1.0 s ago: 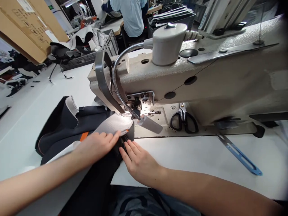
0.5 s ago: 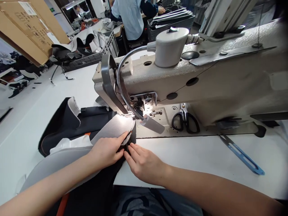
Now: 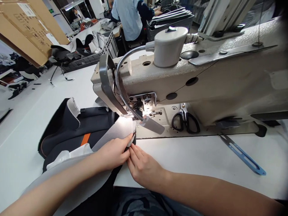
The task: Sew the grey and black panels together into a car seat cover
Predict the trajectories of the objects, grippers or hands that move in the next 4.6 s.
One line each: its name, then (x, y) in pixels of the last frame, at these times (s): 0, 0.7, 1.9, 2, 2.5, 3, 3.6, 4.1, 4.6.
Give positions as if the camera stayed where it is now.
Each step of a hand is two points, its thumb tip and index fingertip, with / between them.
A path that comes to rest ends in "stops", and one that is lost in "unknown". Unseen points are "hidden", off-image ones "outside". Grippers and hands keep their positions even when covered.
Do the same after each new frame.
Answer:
left hand: (127, 149)/(133, 134) (130, 133)/(131, 128) (128, 131)/(131, 128) (128, 131)/(131, 128) (128, 132)/(130, 129) (127, 132)/(130, 130) (128, 133)/(129, 133) (128, 134)/(132, 128) (128, 133)/(132, 132)
right hand: (130, 163)/(126, 154) (132, 151)/(129, 141) (133, 150)/(128, 138) (133, 150)/(128, 138) (133, 150)/(128, 139) (133, 149)/(128, 141) (133, 149)/(128, 139) stops

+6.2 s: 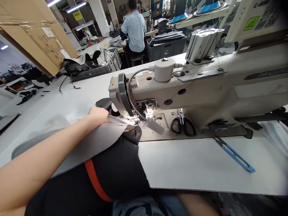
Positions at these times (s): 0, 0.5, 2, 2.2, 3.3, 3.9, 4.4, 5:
grey and black seat cover panels: (90, 153) (97, 150) (99, 155) (101, 154) (103, 161) (104, 160) (105, 158) (109, 155)
left hand: (108, 119)/(106, 119) (120, 139)/(125, 127) (132, 136)/(134, 137) (132, 132)/(133, 134) (125, 139)/(133, 135) (125, 146)/(132, 132) (129, 146)/(135, 134) (129, 139)/(135, 134)

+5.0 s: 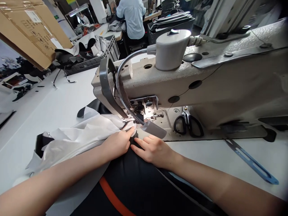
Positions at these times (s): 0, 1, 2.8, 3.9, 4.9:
grey and black seat cover panels: (103, 161) (108, 161) (108, 153) (103, 153) (108, 153)
left hand: (126, 140)/(133, 134) (125, 141)/(132, 130) (128, 138)/(133, 129) (123, 140)/(132, 128) (128, 135)/(134, 130)
right hand: (139, 147)/(135, 146) (142, 148)/(135, 147) (147, 136)/(139, 134) unknown

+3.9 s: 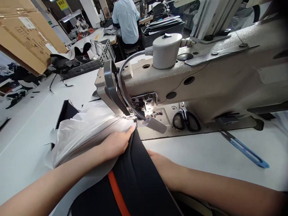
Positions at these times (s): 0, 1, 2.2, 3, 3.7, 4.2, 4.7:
grey and black seat cover panels: (106, 153) (111, 153) (106, 162) (99, 153) (105, 154) (106, 149) (105, 148)
left hand: (125, 139)/(132, 127) (130, 134)/(135, 129) (104, 210)/(116, 200) (98, 139)/(96, 137) (123, 155)/(132, 156) (125, 128)/(128, 126) (128, 134)/(132, 129)

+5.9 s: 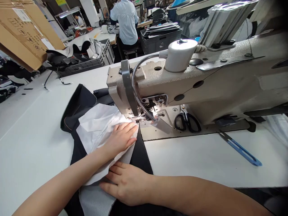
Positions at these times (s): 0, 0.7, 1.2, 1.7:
grey and black seat cover panels: (107, 150) (107, 151) (110, 152) (113, 151)
left hand: (136, 137)/(137, 128) (135, 139)/(135, 127) (137, 135)/(136, 126) (137, 149)/(135, 135)
right hand: (110, 192)/(102, 184) (145, 134)/(138, 126) (145, 132)/(138, 126) (154, 173)/(146, 169)

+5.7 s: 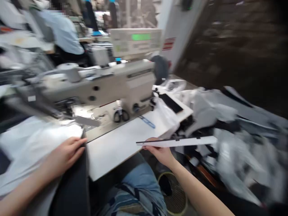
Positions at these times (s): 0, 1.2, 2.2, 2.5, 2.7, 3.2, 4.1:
grey and black seat cover panels: (45, 162) (36, 155) (44, 166) (45, 165) (44, 166) (43, 168) (45, 165)
long white strip with black edge: (176, 142) (100, 160) (88, 166) (88, 165) (87, 166) (84, 172) (89, 174)
left hand: (84, 154)/(87, 149) (53, 186)/(49, 199) (67, 146)/(73, 143) (70, 143)/(74, 141) (71, 143)/(76, 142) (68, 149)/(76, 141) (72, 141)/(80, 143)
right hand: (148, 146)/(148, 146) (97, 169)/(85, 149) (83, 161)/(79, 144) (84, 160)/(80, 145) (84, 160)/(79, 145) (83, 152)/(72, 153) (83, 153)/(76, 150)

